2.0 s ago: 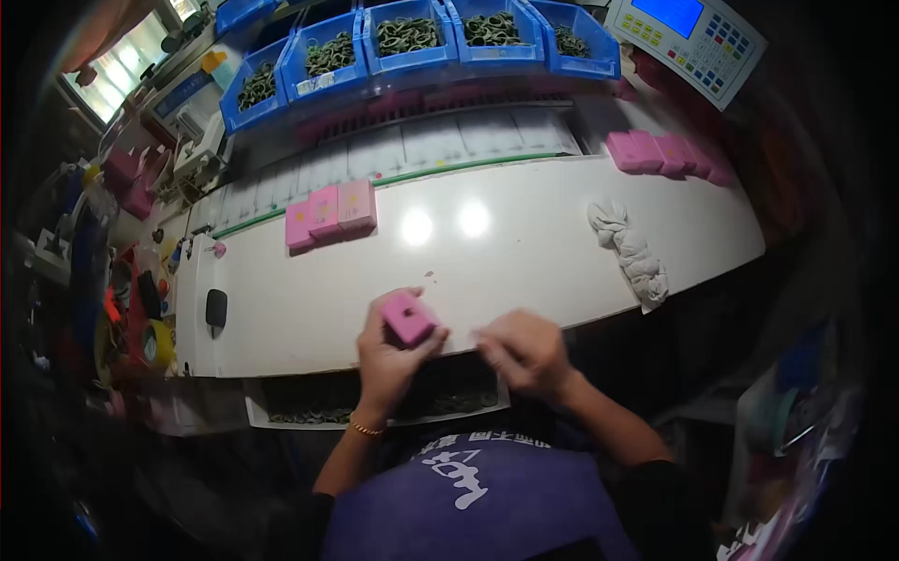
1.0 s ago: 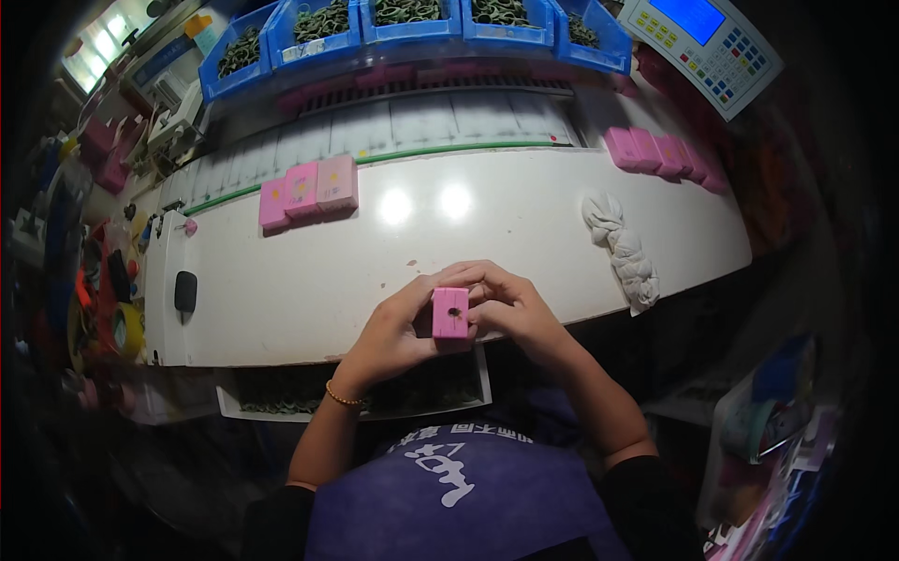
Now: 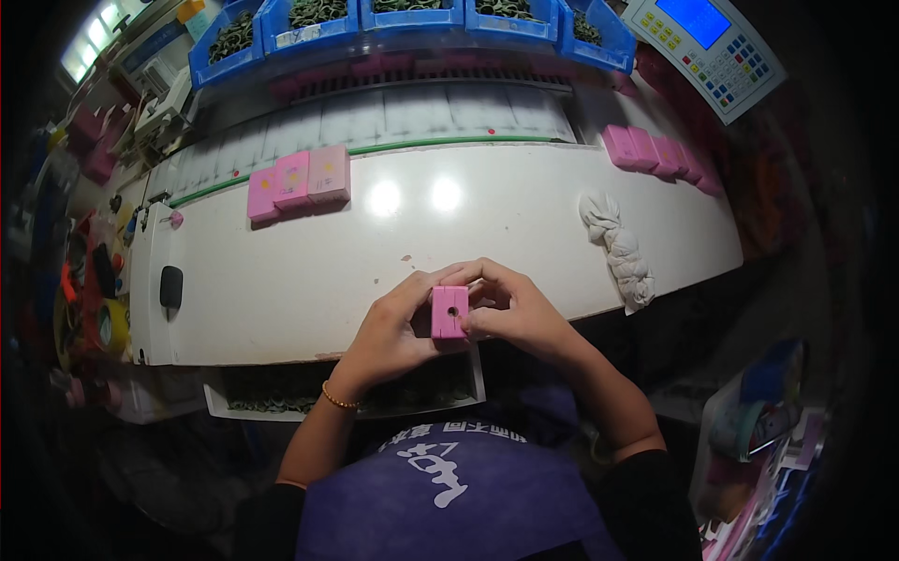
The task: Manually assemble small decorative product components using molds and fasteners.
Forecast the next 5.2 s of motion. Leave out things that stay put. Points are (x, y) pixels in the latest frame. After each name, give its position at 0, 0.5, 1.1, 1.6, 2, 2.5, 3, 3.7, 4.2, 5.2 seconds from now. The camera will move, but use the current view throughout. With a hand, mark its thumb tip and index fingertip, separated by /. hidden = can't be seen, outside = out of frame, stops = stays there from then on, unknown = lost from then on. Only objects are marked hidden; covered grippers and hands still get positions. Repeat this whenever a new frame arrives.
pink rubber mold: (449, 311) (448, 310) (446, 310) (451, 307) (449, 308) (446, 310) (452, 306) (444, 308) (439, 311) (414, 297)
green wax ring: hidden hidden hidden hidden hidden hidden hidden hidden (450, 306) (493, 208)
left hand: (466, 343)/(461, 271) (466, 342)/(456, 272) (467, 338)/(454, 276) (473, 331)/(450, 288) (469, 326)/(443, 287) (466, 329)/(444, 287) (463, 329)/(444, 286) (459, 331)/(439, 280) (442, 329)/(428, 283) (398, 286)/(382, 286)
right hand: (464, 321)/(449, 289) (462, 313)/(444, 283) (456, 313)/(438, 282) (488, 312)/(483, 292) (447, 332)/(457, 267) (450, 332)/(448, 283) (466, 318)/(476, 274) (493, 289)/(455, 276) (469, 333)/(450, 277) (433, 313)/(439, 246)

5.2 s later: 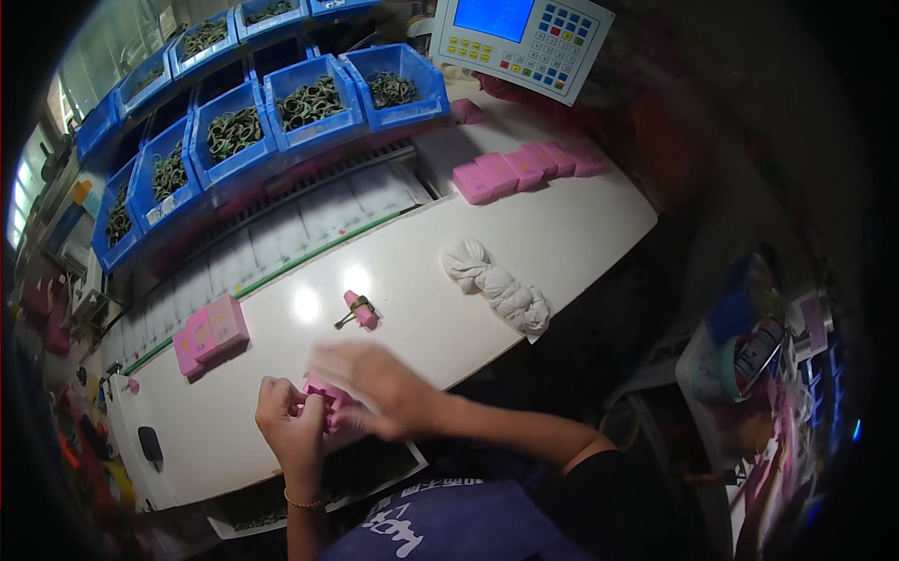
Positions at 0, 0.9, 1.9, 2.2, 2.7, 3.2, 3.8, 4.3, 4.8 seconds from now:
pink rubber mold: (326, 404) (340, 391) (315, 384) (304, 379) stops
green wax ring: (360, 306) (360, 306) (360, 306) (358, 305) (383, 417) (379, 410) (373, 408) (381, 365) (353, 353)
pink and yellow core tip: (353, 299) (353, 299) (353, 299) (352, 295) (385, 405) (393, 340) (387, 307) (387, 307) (391, 316)
pink and yellow core base: (367, 318) (367, 318) (367, 318) (365, 313) (380, 427) (376, 417) (386, 427) (394, 435) (350, 412)
white knotted cloth pouch: (496, 286) (470, 281) (469, 295) stops
left hand: (312, 398)/(298, 402) (385, 435)/(299, 340) (314, 404)/(322, 399) (302, 402)/(309, 408) (391, 426)/(393, 422) (376, 415)/(389, 429) (373, 412)/(395, 423) (393, 435)/(403, 447) (357, 423)/(346, 413)
right hand: (341, 415)/(320, 360) (485, 298)/(466, 258) (439, 307)/(414, 269) (370, 329)/(347, 277) (395, 432)/(376, 388) (393, 336)/(386, 336) (397, 418)/(368, 398) (390, 381)/(372, 355) (393, 317)/(387, 305)

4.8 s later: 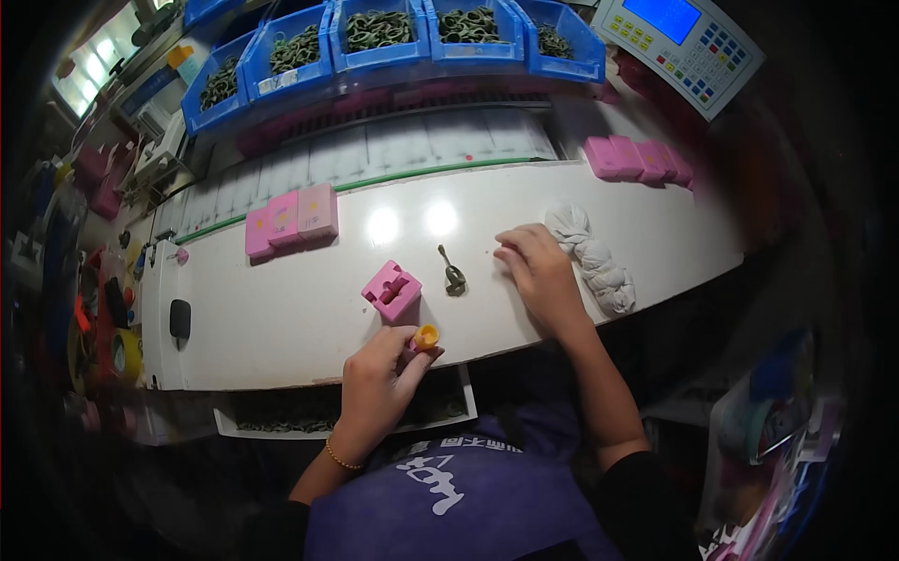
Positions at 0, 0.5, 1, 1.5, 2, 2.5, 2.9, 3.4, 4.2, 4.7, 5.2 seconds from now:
pink rubber mold: (392, 290) (392, 290) (392, 290) (392, 290) (392, 290) (392, 290) (392, 290) (392, 290) (401, 315) (403, 315) (428, 383)
pink and yellow core tip: (503, 254) (455, 339) (457, 351) (459, 357) (444, 336) (459, 342) (454, 342) (473, 332) (407, 305) hidden hidden
pink and yellow core base: (424, 339) (438, 349) (440, 357) (457, 375) (450, 355) (456, 366) (454, 363) (465, 352) (404, 327) hidden hidden
white knotted cloth pouch: (593, 257) (593, 257) (593, 257) (593, 257) (549, 344) (503, 417) (589, 266) stops
left hand: (425, 353)/(418, 339) (443, 360)/(437, 333) (451, 369)/(443, 342) (470, 393)/(463, 330) (461, 365)/(442, 318) (474, 389)/(459, 320) (471, 384)/(457, 317) (422, 344)/(414, 303) (374, 304)/(390, 293) (402, 348)/(405, 303) (411, 401)/(450, 358)
right hand: (499, 256)/(498, 243) (464, 329)/(464, 325) (464, 353)/(461, 340) (473, 340)/(470, 306) (517, 355)/(494, 321) (491, 386)/(461, 362) (519, 339)/(516, 284) (460, 369)/(480, 318) (414, 344)/(414, 294) (397, 357)/(404, 290) (427, 421)/(402, 362)

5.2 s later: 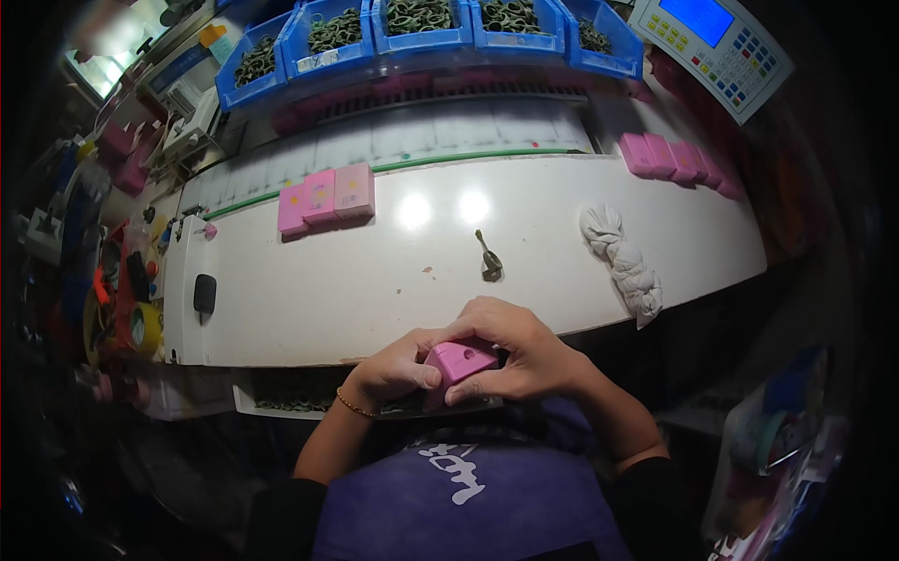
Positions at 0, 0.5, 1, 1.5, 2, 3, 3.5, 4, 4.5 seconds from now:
pink rubber mold: (461, 366) (359, 301) (300, 257) (297, 263) (297, 263) (293, 264) (305, 208) (267, 150) (263, 152)
green wax ring: (492, 264) (493, 265) (499, 276) (496, 292) (490, 298) (522, 249) stops
pale pink rubber mold: (353, 191) (353, 191) (353, 191) (353, 191) (353, 191) (353, 191) (353, 191) (353, 191) (395, 232)
left hand: (442, 384)/(481, 343) (378, 324)/(352, 285) (320, 268)/(295, 238) (464, 304)/(473, 282) (472, 314)/(471, 304) (317, 298)/(294, 276) (326, 217)/(296, 196) (338, 163)/(297, 132) (416, 246)/(391, 209)
right hand: (457, 405)/(437, 344) (487, 286)/(494, 257) (493, 286)/(501, 284) (512, 275)/(496, 299) (503, 280)/(489, 307) (525, 270)/(527, 259) (524, 298)/(523, 287) stops

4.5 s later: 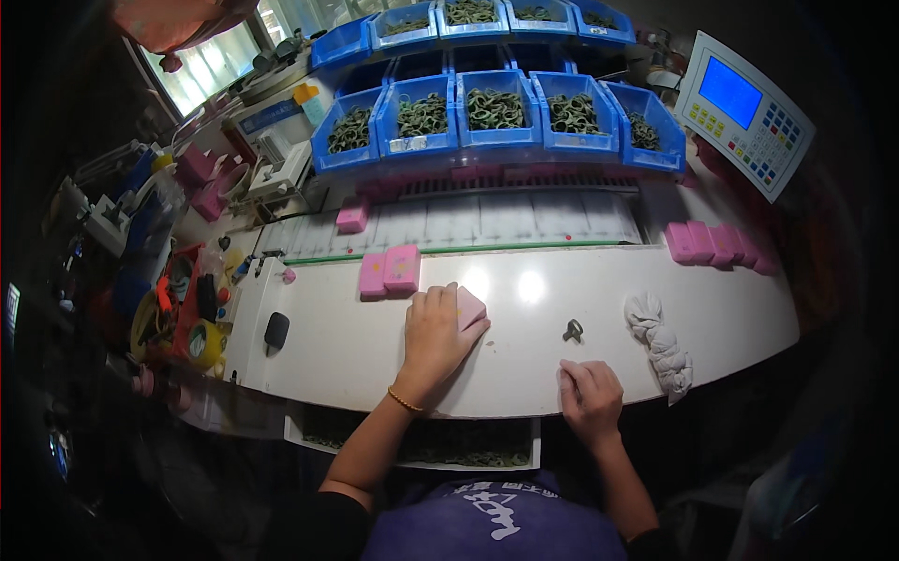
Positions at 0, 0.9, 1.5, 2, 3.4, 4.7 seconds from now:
pink rubber mold: (353, 217) (326, 230) (474, 391) (491, 398) (501, 396) (526, 371)
left hand: (480, 320)/(461, 285) (328, 240)/(317, 225) (461, 395)/(464, 367) (483, 396)/(487, 366) (507, 421)/(505, 365) (520, 408)/(509, 367)
right hand: (566, 375)/(567, 366) (569, 376)/(569, 369) (497, 403)/(488, 355) (500, 411)/(521, 377) (523, 410)/(512, 367) (505, 398)/(502, 399)

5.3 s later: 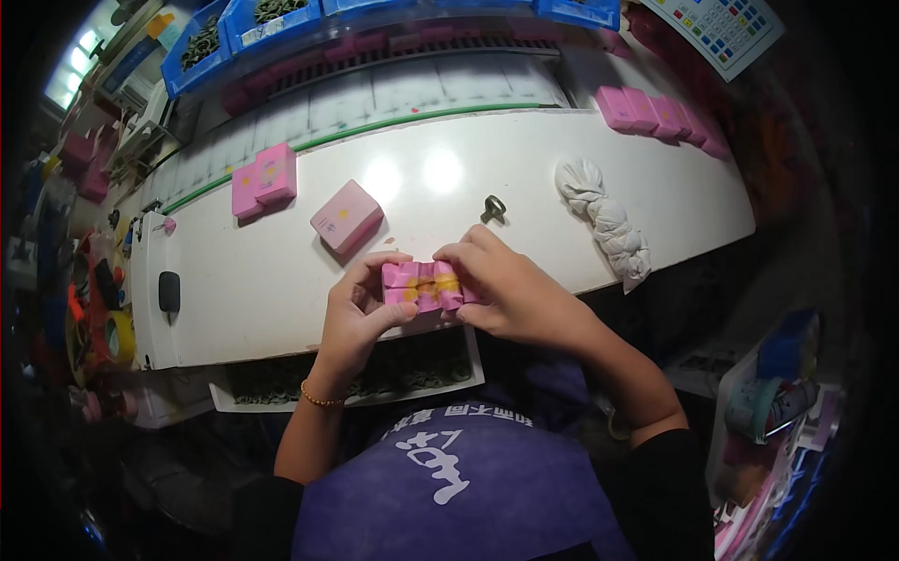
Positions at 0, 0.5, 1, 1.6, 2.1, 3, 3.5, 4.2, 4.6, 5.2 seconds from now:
pink rubber mold: (421, 286) (408, 284) hidden hidden (370, 330) (384, 320) (375, 273) (353, 278) stops
pink and yellow core tip: (445, 273) (449, 241) hidden hidden (419, 200) (410, 199) (437, 220) (453, 243) (479, 242) (484, 237)
pink and yellow core base: (449, 296) (454, 265) hidden hidden (392, 220) (399, 222) (459, 233) (482, 259) (491, 269) (499, 260)
left hand: (416, 308)/(404, 259) (419, 296)/(401, 260) (462, 274)/(451, 216) (534, 289)/(534, 244) (353, 327)/(344, 306) (392, 290)/(380, 284) (378, 307)/(373, 271) (463, 297)/(451, 276) (480, 293)/(469, 278) (420, 358)/(423, 358)
right hand: (463, 311)/(443, 252) (443, 292)/(430, 233) (414, 265)/(447, 202) (432, 314)/(459, 248) (389, 244)/(423, 209) (387, 242)/(417, 185) (483, 231)/(424, 204) (513, 259)/(439, 235) (507, 289)/(466, 220) (514, 276)/(473, 216)

